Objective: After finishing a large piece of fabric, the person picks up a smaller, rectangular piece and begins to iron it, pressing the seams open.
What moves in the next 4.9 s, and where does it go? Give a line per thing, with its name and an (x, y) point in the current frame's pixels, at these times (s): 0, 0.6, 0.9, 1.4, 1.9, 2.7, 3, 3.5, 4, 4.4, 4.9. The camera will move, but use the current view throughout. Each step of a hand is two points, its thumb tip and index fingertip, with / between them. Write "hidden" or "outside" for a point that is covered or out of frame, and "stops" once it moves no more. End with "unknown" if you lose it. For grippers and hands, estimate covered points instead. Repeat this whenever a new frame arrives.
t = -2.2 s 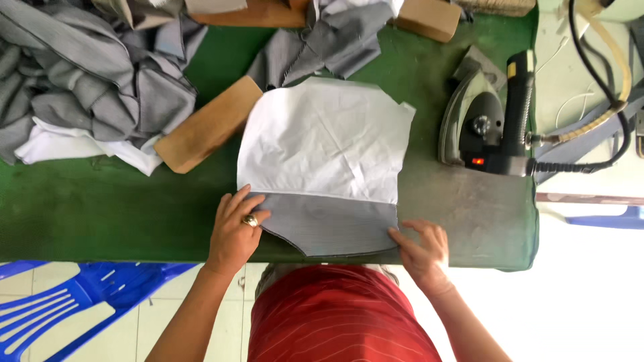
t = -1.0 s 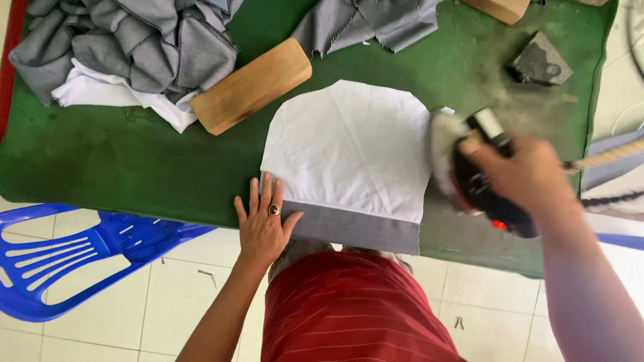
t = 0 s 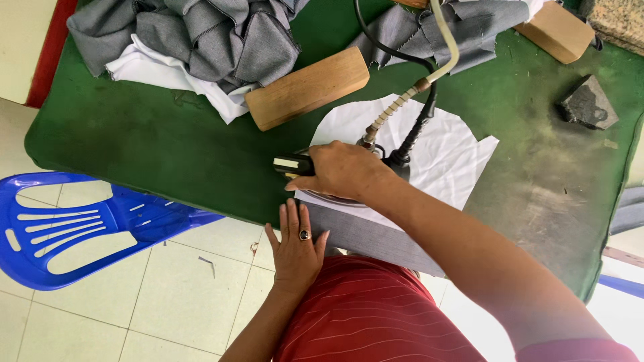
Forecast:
white fabric piece with grey panel: (394, 181) (398, 160) (389, 165) (410, 177) (405, 169) (394, 175) (405, 184) (402, 178) (408, 178) (408, 177) (394, 174)
steam iron with black handle: (340, 176) (409, 195) (418, 196) (444, 228) (426, 203) (387, 123) (383, 161) (423, 151) (492, 164) (461, 169) (387, 183)
left hand: (327, 232)/(303, 206) (367, 254)/(378, 234) (418, 289)/(443, 264) (375, 243)/(378, 225) (346, 198)/(326, 164) (345, 199)/(321, 163) (318, 165)/(296, 137) (363, 154)/(348, 119) (362, 155)/(343, 121) (351, 172)/(339, 140) (327, 233)/(309, 205)
right hand: (292, 187)/(320, 171) (374, 209)/(396, 198) (374, 200)/(398, 192) (411, 235)/(430, 232) (390, 215)/(412, 207) (348, 113)/(371, 107) (340, 158)/(360, 154) (402, 108)/(420, 126) (491, 114)/(499, 141) (427, 162)/(445, 157) (345, 204)/(367, 188)

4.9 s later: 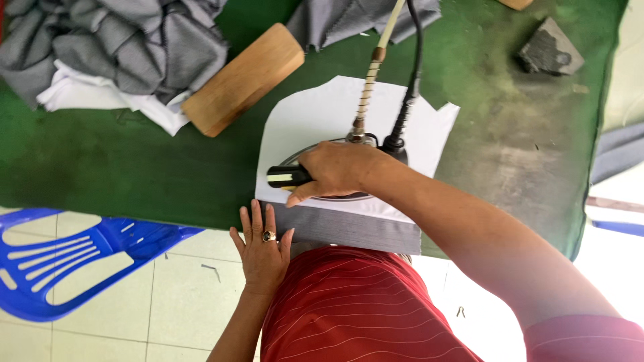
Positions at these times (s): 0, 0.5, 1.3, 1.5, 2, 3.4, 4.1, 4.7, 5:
steam iron with black handle: (334, 173) (283, 174) (408, 186) (409, 185) (379, 207) (405, 195) (461, 208) (480, 197) (531, 154)
long wooden block: (243, 79) (243, 79) (243, 79) (243, 79) (243, 79) (251, 76) (309, 193) (358, 203) (407, 213)
left hand: (293, 230)/(269, 206) (297, 252)/(279, 228) (303, 219)/(289, 191) (310, 221)/(294, 187) (297, 226)/(278, 194) (271, 100)/(253, 57) (322, 214)/(335, 189) (366, 226)/(386, 199) (410, 237)/(435, 211)
right hand: (284, 204)/(313, 182) (227, 209)/(265, 186) (375, 213)/(401, 199) (375, 208)/(403, 196) (341, 229)/(369, 216) (367, 214)/(394, 201) (435, 224)/(452, 214) (461, 190)/(481, 186) (570, 100)/(552, 130)

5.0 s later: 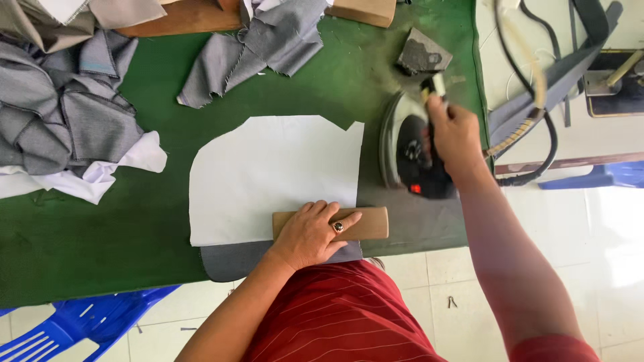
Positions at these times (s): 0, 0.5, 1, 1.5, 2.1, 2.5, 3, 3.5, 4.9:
white fabric piece with grey panel: (277, 195) (277, 195) (278, 196) (276, 201) (271, 236) (267, 237) (267, 183) (270, 186) (268, 193)
steam iron with black handle: (421, 146) (433, 104) stops
long wooden block: (331, 224) (120, 226) (105, 227) stops
left hand: (344, 245)/(358, 216) (144, 219)/(115, 202) (212, 251)/(200, 249) (206, 257)/(207, 237) (161, 309)/(163, 292) (150, 216)/(147, 207) (197, 163)/(167, 135) (201, 167)/(161, 154) (208, 201)/(181, 175)
right hand: (431, 96)/(429, 123) (445, 56)/(484, 23) (351, 237)/(357, 238) (341, 247)/(350, 244) (378, 268)/(374, 259) (357, 193)/(360, 175) (334, 169)/(348, 143) (343, 168)/(352, 163) (346, 196)/(356, 197)

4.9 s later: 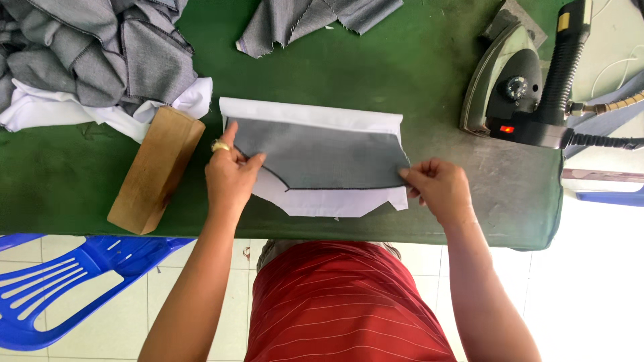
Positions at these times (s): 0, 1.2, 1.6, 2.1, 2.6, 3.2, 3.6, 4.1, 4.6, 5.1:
left hand: (256, 157)/(231, 127) (231, 147)/(208, 123) (274, 156)/(266, 135) (301, 167)/(290, 129) (301, 164)/(292, 129) (303, 168)/(296, 133) (307, 170)/(301, 134) (309, 172)/(303, 135) (304, 157)/(302, 125) (288, 175)/(281, 145)
right hand: (403, 175)/(412, 178) (389, 156)/(400, 161) (388, 152)/(398, 156) (398, 147)/(403, 152) (397, 145)/(402, 152) (389, 183)/(399, 182) (387, 181)/(400, 180) (396, 172)/(412, 167) (317, 164)/(340, 122) (331, 170)/(358, 127)

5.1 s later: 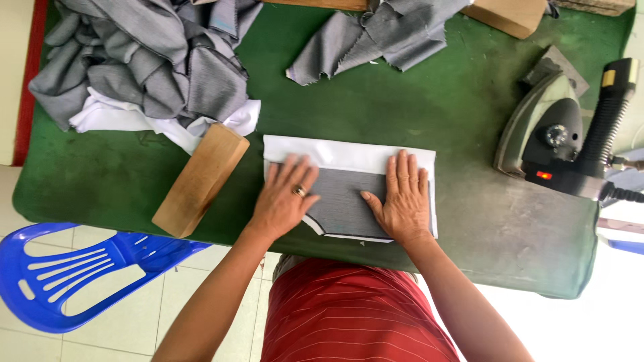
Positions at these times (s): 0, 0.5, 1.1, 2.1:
left hand: (321, 197)/(318, 168) (327, 180)/(318, 149) (327, 194)/(322, 159) (333, 193)/(327, 159)
right hand: (362, 196)/(392, 158) (370, 191)/(399, 158) (423, 184)/(425, 187) (390, 180)/(415, 160)

